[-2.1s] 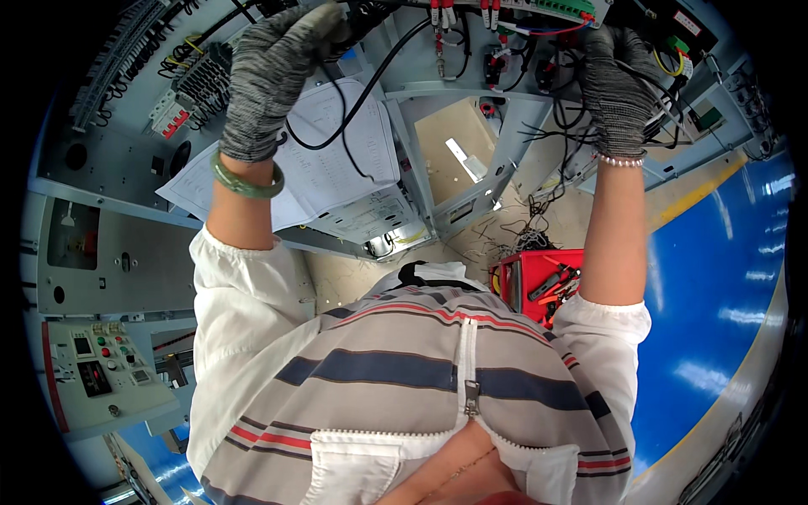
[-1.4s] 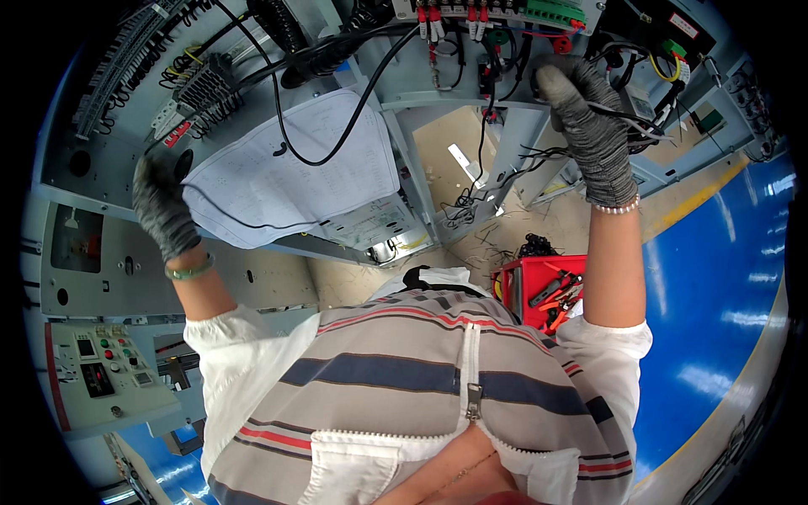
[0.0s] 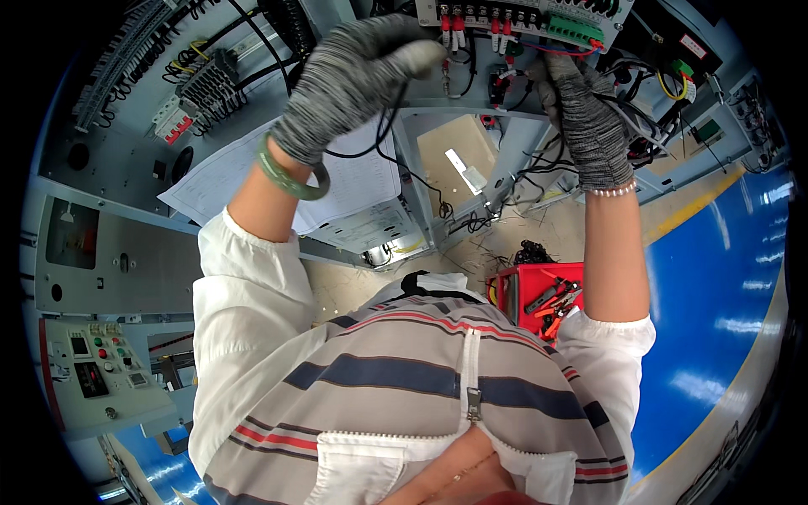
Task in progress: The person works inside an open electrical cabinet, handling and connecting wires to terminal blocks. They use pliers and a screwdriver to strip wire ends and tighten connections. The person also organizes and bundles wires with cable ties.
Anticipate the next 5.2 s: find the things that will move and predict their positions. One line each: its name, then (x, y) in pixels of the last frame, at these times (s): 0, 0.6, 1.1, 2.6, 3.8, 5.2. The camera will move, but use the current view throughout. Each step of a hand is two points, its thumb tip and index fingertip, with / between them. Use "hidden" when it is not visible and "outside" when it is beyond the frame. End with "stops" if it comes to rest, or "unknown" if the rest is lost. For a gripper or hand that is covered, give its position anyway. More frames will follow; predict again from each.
thin black wire: (383, 145) (228, 211) (334, 198) (221, 161) (269, 163) (401, 174)
bundle of black wires: (555, 154) (561, 166) (554, 165) (594, 165) (585, 165) (601, 166)
long gray cable: hidden hidden hidden (602, 116) (602, 116) (525, 82)
left hand: (433, 57)/(427, 41) (139, 179)/(146, 174) (269, 276)/(271, 278) (169, 224)/(172, 224) (160, 104)/(165, 97) (490, 170)/(491, 166)
right hand: (544, 59)/(529, 71) (552, 89)/(559, 79) (543, 121)/(541, 109) (680, 129)/(646, 117) (638, 135)/(606, 126) (722, 176)/(673, 140)

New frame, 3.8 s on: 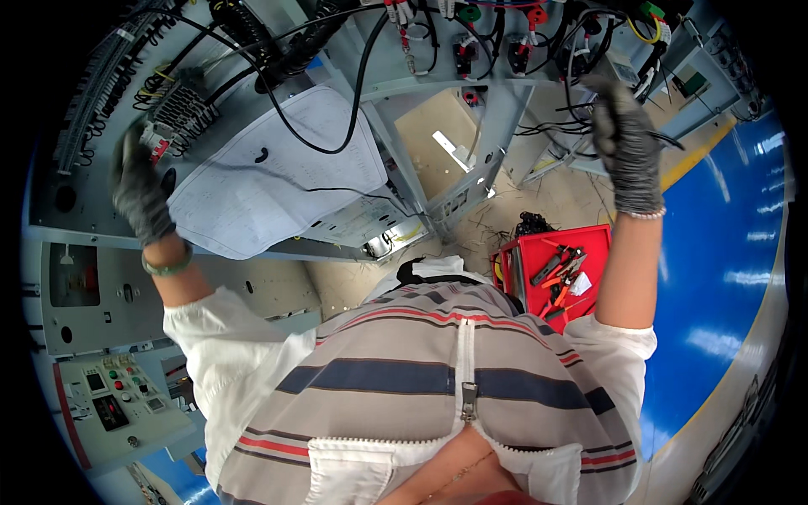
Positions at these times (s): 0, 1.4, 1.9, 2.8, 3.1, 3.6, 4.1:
thin black wire: (252, 169) (374, 158) stops
bundle of black wires: (571, 126) (587, 124) stops
long gray cable: (569, 76) (491, 46) (328, 66) (595, 204) (586, 219) (557, 248) (492, 191)
left hand: (136, 130)/(140, 123) (470, 142)/(471, 138) (218, 180)/(248, 164) (503, 234)/(522, 215) (461, 234)/(468, 223) (359, 231)/(359, 238) (468, 210)/(467, 217)
right hand: (619, 86)/(585, 81) (714, 119)/(656, 85) (627, 181)/(590, 139) (668, 177)/(613, 180) (753, 235)/(732, 226) (771, 273)/(764, 273) (539, 255)/(541, 222)

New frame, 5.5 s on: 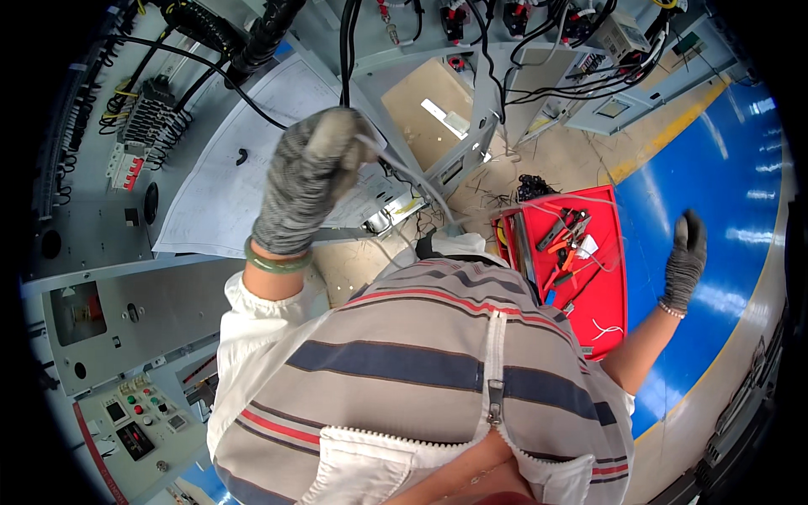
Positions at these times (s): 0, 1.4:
long gray cable: (423, 187) (528, 190)
left hand: (344, 118)/(360, 148) (523, 179)/(515, 184)
right hand: (682, 224)/(685, 218) (532, 214)/(530, 173)

